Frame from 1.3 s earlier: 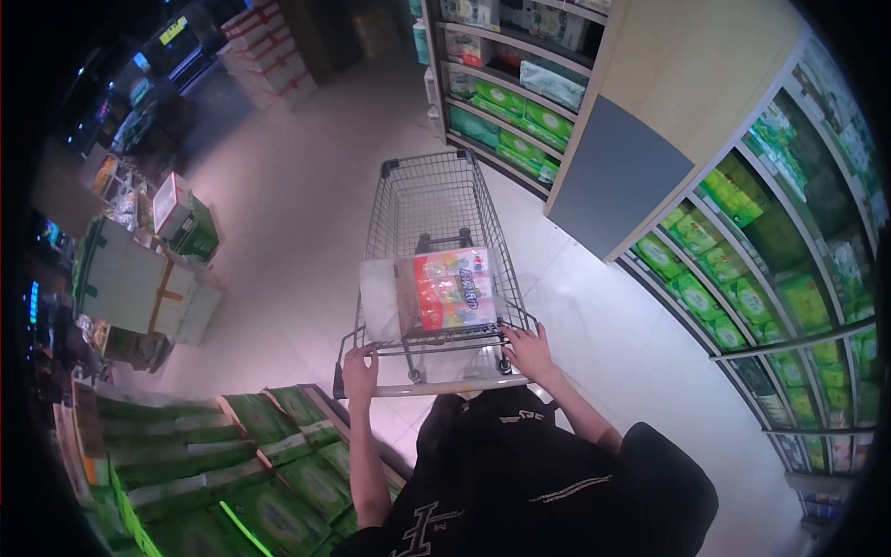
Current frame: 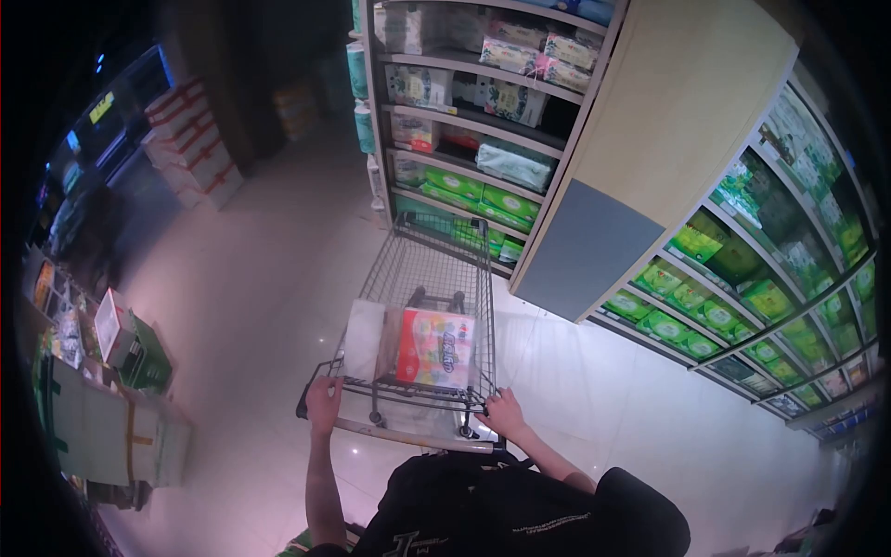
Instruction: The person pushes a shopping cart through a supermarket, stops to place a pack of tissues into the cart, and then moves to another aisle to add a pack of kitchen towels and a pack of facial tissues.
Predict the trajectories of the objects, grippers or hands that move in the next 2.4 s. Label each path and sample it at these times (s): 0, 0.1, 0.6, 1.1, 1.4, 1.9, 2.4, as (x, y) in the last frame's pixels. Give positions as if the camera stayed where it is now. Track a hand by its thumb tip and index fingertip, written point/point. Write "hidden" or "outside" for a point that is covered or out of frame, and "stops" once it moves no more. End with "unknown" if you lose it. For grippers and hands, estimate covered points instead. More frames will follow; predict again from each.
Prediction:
metal wire shopping cart: (425, 327) (421, 322) (431, 293) (427, 281) (417, 272) (416, 262) (411, 249)
left hand: (341, 381)/(337, 383) (334, 368)/(330, 372) (329, 306)/(324, 311) (350, 314)/(330, 296) (357, 341)/(327, 322) (327, 334)/(296, 313) (311, 316)/(277, 281)
right hand: (475, 415)/(489, 404) (469, 412)/(485, 402) (458, 398)/(462, 382) (410, 390)/(417, 361) (386, 366)/(393, 344) (498, 301)/(501, 296) (518, 300)/(524, 301)

